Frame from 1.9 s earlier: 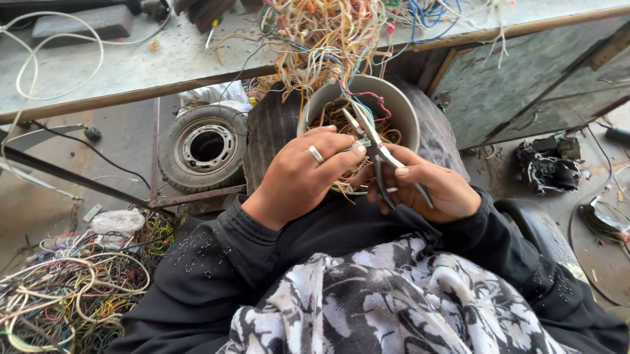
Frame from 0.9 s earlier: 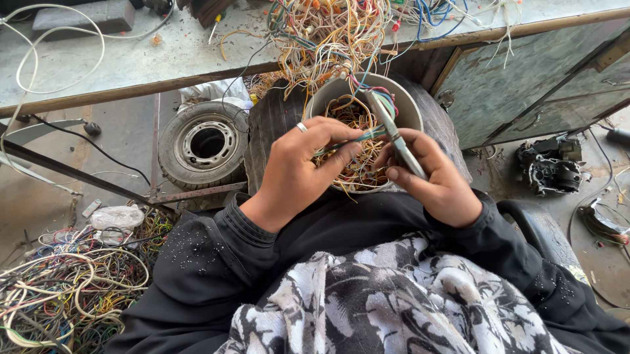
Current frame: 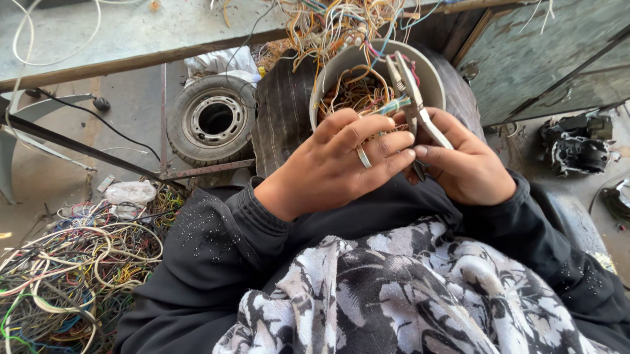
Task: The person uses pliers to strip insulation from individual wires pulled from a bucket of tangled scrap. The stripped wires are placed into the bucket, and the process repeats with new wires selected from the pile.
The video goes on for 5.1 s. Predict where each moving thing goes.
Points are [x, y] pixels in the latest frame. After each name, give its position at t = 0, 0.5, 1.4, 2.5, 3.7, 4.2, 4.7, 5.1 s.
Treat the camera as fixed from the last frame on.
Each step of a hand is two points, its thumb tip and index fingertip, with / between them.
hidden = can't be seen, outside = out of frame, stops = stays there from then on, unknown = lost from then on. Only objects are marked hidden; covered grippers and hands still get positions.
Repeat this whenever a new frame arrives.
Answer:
metal long-nose pliers: [414, 106] [413, 126] [429, 130] [425, 135] [389, 123] [368, 142] [390, 121] [390, 121]
green, white and blue wire strand with beige socket: [390, 107] [391, 123] [368, 108] [337, 106] [344, 93] [349, 109] [386, 104] [374, 107]
small green connector: hidden hidden hidden hidden [352, 183] [359, 195] [362, 193] [365, 190]
left hand: [382, 163]/[403, 152] [383, 148]/[392, 137] [381, 141]/[379, 130] [325, 134]/[323, 113] [337, 107]/[350, 78] [339, 107]/[338, 52] [366, 170]/[378, 155] [366, 155]/[381, 146]
right hand: [422, 150]/[405, 118] [422, 162]/[398, 127] [466, 148]/[446, 130] [433, 158]/[428, 148] [436, 164]/[416, 134] [425, 180]/[403, 157] [434, 167]/[421, 138] [424, 168]/[412, 134]

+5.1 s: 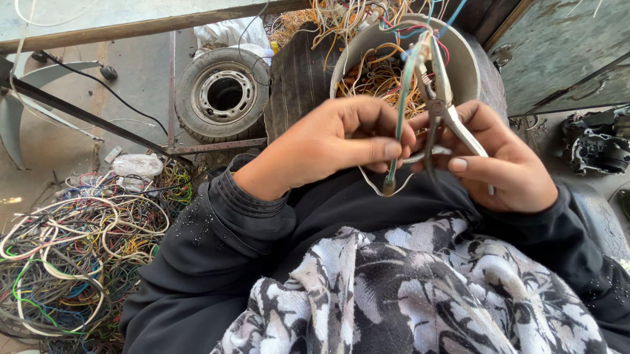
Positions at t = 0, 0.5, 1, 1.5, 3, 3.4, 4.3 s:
metal long-nose pliers: [441, 106] [390, 137] [390, 137] [390, 137] hidden hidden [425, 126]
green, white and blue wire strand with beige socket: [406, 93] [373, 83] [340, 59] [345, 67] [432, 89] [400, 72] [425, 71]
small green connector: [389, 182] [410, 154] [367, 77] [398, 131] [438, 159] [404, 153] [393, 152]
left hand: [394, 145]/[409, 136] [388, 105]/[394, 96] [288, 35]/[314, 40] [341, 73]/[364, 67] [426, 169]/[425, 147] [400, 133]/[408, 117] [386, 123]/[409, 104]
right hand: [452, 162]/[442, 125] [427, 167]/[430, 133] [424, 166]/[422, 174] [463, 143]/[443, 114] [436, 177]/[442, 158] [415, 149]/[410, 128] [454, 134]/[431, 117]

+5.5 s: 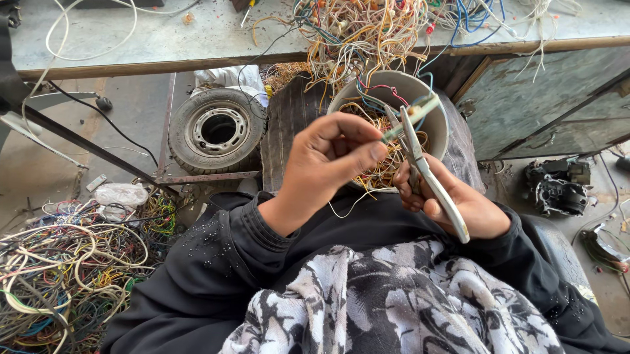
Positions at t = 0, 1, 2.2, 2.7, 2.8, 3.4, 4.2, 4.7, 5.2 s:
metal long-nose pliers: [416, 159] [410, 163] [425, 173] [420, 165] [418, 164] [411, 166] [420, 174] [420, 167] [417, 166]
green, white and blue wire strand with beige socket: [411, 118] [428, 130] [443, 134] [441, 127] [440, 128] [438, 134] [441, 139] [435, 138] [432, 137]
small green connector: hidden hidden hidden [394, 170] [392, 168] hidden hidden [387, 167] [383, 154]
left hand: [375, 151]/[374, 135] [389, 170]/[392, 156] [405, 190]/[413, 171] [397, 181]/[407, 161] [395, 178]/[406, 158] [394, 178]/[400, 159] [406, 186]/[402, 160] [386, 157]/[381, 158] [370, 137]/[381, 154]
right hand: [431, 207]/[399, 167] [444, 212]/[386, 181] [408, 185]/[405, 192] [407, 185]/[417, 181] [406, 186]/[417, 185] [412, 186]/[401, 180] [405, 185]/[421, 187] [408, 187]/[409, 186] [411, 189]/[408, 186]

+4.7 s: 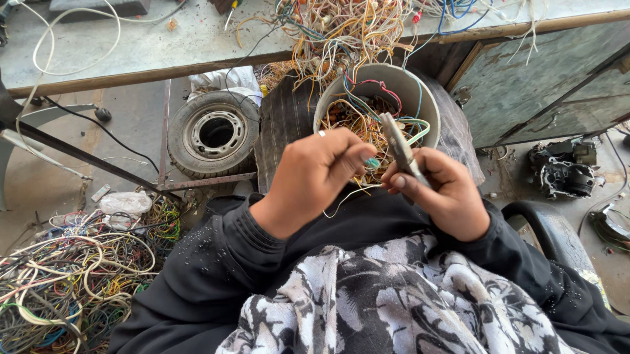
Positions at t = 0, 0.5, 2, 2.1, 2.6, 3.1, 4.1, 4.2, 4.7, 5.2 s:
metal long-nose pliers: [406, 160] [403, 160] [398, 161] [401, 160] [385, 181] [364, 215] [404, 136] [405, 132] [414, 128] [384, 148]
green, white and blue wire strand with beige socket: [421, 130] [419, 129] [417, 128] [420, 129] [402, 145] [372, 151] [356, 129] [367, 133] [391, 154] [357, 122]
small green connector: [372, 162] [368, 150] [251, 76] hidden hidden hidden hidden hidden hidden hidden
left hand: [369, 152]/[365, 154] [352, 132]/[367, 149] [245, 70]/[256, 83] [267, 83]/[266, 83] [363, 140]/[377, 163] [371, 147]/[387, 152] [346, 131]/[347, 158] [355, 145]/[356, 168] [376, 169]/[373, 171] [360, 141]/[365, 115]
right hand: [397, 181]/[399, 179] [400, 183]/[397, 180] [396, 183]/[394, 181] [398, 180]/[397, 181] [385, 205]/[396, 201] [376, 240]/[383, 222] [407, 166]/[396, 149] [406, 165]/[398, 147] [402, 168]/[405, 151] [393, 183]/[388, 167]

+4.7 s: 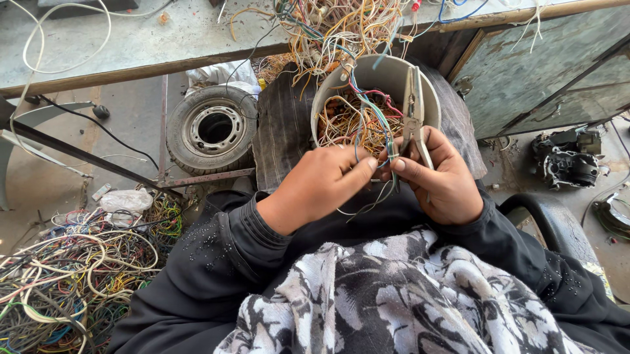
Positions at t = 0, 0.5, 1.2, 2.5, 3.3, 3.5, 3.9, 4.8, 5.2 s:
metal long-nose pliers: [413, 122] [383, 144] [379, 137] [389, 150] [400, 158] [402, 161] [391, 148] [387, 160] [410, 150]
green, white and blue wire strand with beige socket: [390, 149] [354, 117] [355, 120] [353, 137] [373, 169] [370, 163] [353, 135] [324, 102] [365, 144]
left hand: [374, 165]/[372, 167] [358, 136]/[362, 110] [338, 124]/[351, 115] [361, 153]/[354, 139] [375, 183]/[374, 158] [373, 173]/[375, 150] [355, 142]/[363, 121] [320, 114]/[325, 94] [363, 156]/[370, 136]
right hand: [402, 164]/[404, 146] [392, 179]/[387, 163] [392, 186]/[377, 152] [391, 178]/[378, 169] [385, 191]/[381, 177] [382, 187]/[377, 176] [395, 167]/[395, 155] [398, 177]/[380, 159] [420, 165]/[403, 142]

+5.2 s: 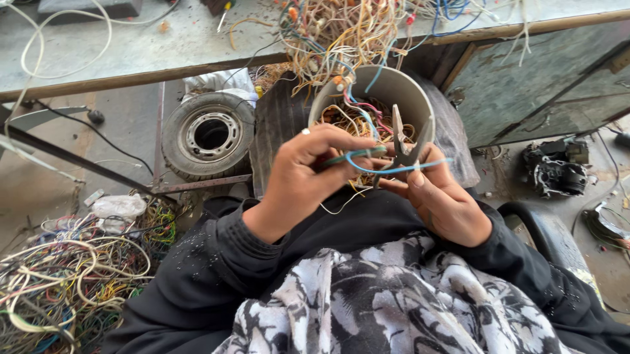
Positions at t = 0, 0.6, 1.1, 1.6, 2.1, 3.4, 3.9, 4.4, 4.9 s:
metal long-nose pliers: [406, 159] [389, 165] [389, 167] [395, 169] [388, 159] [413, 144] [412, 120] [467, 101] [476, 114]
green, white and blue wire strand with beige socket: [362, 153] [363, 166] [360, 169] [359, 172] [353, 151] [311, 98] [377, 162] [347, 130] [372, 160]
left hand: [361, 165]/[367, 145] [368, 180]/[370, 158] [364, 180]/[366, 160] [360, 183]/[368, 161] [355, 162]/[365, 144] [297, 103]/[304, 86] [359, 162]/[368, 150] [326, 132]/[333, 118] [349, 157]/[363, 146]
right hand: [415, 173]/[398, 151] [393, 184]/[388, 174] [378, 188]/[391, 162] [369, 185]/[382, 171] [381, 184]/[379, 163] [410, 181]/[392, 139] [396, 132]/[396, 126] [449, 106]/[449, 99] [439, 129]/[454, 111]

